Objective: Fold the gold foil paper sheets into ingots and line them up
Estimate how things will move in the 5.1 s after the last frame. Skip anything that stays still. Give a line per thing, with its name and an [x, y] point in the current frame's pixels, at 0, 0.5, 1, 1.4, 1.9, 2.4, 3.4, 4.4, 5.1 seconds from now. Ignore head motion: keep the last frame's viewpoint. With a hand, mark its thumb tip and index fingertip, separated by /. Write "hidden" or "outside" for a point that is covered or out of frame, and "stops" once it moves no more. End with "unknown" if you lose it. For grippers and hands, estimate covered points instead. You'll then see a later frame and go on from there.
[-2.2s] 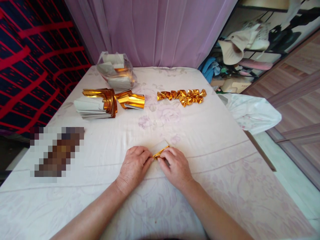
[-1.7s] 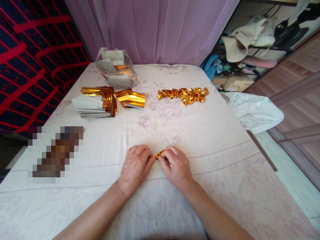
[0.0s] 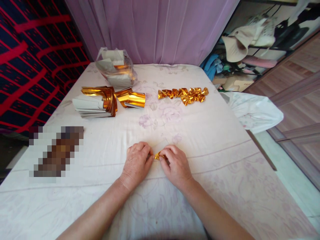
gold foil paper sheet: [157, 155] [158, 155] [160, 154] [165, 154] [163, 153] [157, 157] stops
left hand: [151, 155]/[151, 156] [151, 154]/[151, 155] [152, 164]/[159, 159] [157, 165]/[159, 159] [158, 156]/[154, 156] [154, 158]/[153, 155] stops
right hand: [160, 156]/[160, 158] [164, 158]/[161, 158] [164, 158]/[161, 158] [180, 157]/[170, 152] [169, 160]/[165, 153] [160, 165]/[159, 165] [163, 157]/[165, 160] [164, 156]/[165, 159] [167, 157]/[164, 159]

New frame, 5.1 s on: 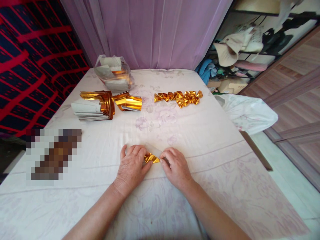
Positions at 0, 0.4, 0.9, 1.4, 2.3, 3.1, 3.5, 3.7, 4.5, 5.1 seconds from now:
left hand: [149, 159]/[148, 156] [147, 160]/[149, 157] [142, 163]/[149, 156] [148, 161]/[149, 157] [148, 160]/[149, 161] [148, 159]/[145, 161] [147, 159]/[150, 157] [146, 161]/[154, 156] [148, 159]/[156, 155] [149, 157]/[155, 152]

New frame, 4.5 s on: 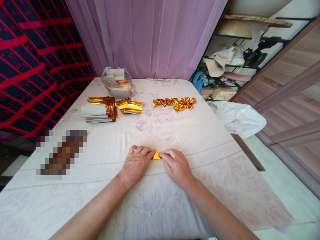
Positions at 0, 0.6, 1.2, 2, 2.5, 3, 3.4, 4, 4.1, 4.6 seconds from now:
left hand: [149, 157]/[155, 153] [149, 155]/[154, 151] [146, 157]/[152, 152] [144, 171]/[147, 160] [145, 160]/[144, 158] [150, 155]/[150, 153] [148, 156]/[157, 154] [151, 162]/[157, 155] [150, 161]/[156, 157] [149, 155]/[151, 156]
right hand: [164, 159]/[158, 155] [156, 155]/[160, 156] [164, 155]/[164, 158] [164, 155]/[164, 158] [163, 155]/[164, 158] [165, 154]/[162, 156] [174, 156]/[163, 149] [165, 157]/[159, 157] [165, 157]/[158, 157] [158, 162]/[155, 165]

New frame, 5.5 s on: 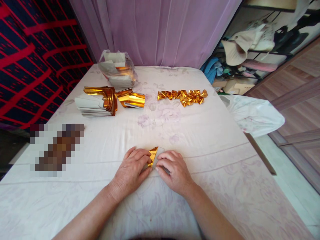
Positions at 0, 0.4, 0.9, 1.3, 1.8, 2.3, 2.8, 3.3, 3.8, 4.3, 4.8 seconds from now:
left hand: [149, 167]/[151, 164] [149, 166]/[151, 164] [150, 166]/[151, 164] [152, 166]/[151, 164] [152, 166]/[151, 164] [153, 167]/[151, 164] [150, 167]/[151, 164] [147, 166]/[151, 165] [146, 160]/[150, 161] [149, 162]/[147, 157] [145, 163]/[150, 162]
right hand: [158, 166]/[157, 168] [157, 163]/[157, 165] [159, 163]/[158, 166] [158, 164]/[156, 165] [158, 163]/[158, 165] [156, 164]/[157, 165] [160, 164]/[158, 164] [167, 161]/[162, 161] [169, 159]/[162, 152] [164, 159]/[158, 159] [159, 162]/[156, 161]

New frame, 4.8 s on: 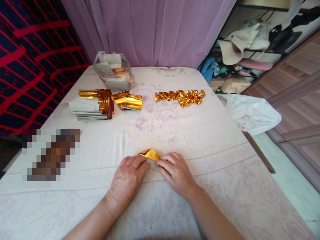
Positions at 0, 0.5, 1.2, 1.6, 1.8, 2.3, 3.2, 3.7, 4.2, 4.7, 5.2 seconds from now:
left hand: [143, 167]/[149, 166] [145, 172]/[152, 166] [144, 175]/[155, 164] [145, 175]/[154, 164] [146, 175]/[154, 164] [146, 175]/[154, 164] [144, 172]/[155, 163] [143, 165]/[146, 162] [139, 161]/[144, 155] [140, 164]/[144, 157] [144, 160]/[143, 156]

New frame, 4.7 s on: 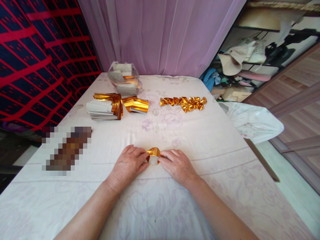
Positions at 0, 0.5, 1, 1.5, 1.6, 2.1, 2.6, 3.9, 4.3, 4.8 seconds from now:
left hand: [146, 162]/[149, 155] [150, 158]/[149, 154] [150, 164]/[149, 153] [151, 157]/[145, 153] [150, 157]/[145, 155] [149, 161]/[148, 155] [149, 156]/[152, 155] [151, 154]/[150, 154] stops
right hand: [161, 160]/[157, 160] [160, 163]/[157, 160] [160, 161]/[157, 159] [161, 161]/[157, 159] [160, 161]/[157, 158] [160, 158]/[159, 157] [163, 157]/[158, 154] [164, 153]/[163, 157] [164, 153]/[164, 156] [165, 153]/[161, 154]

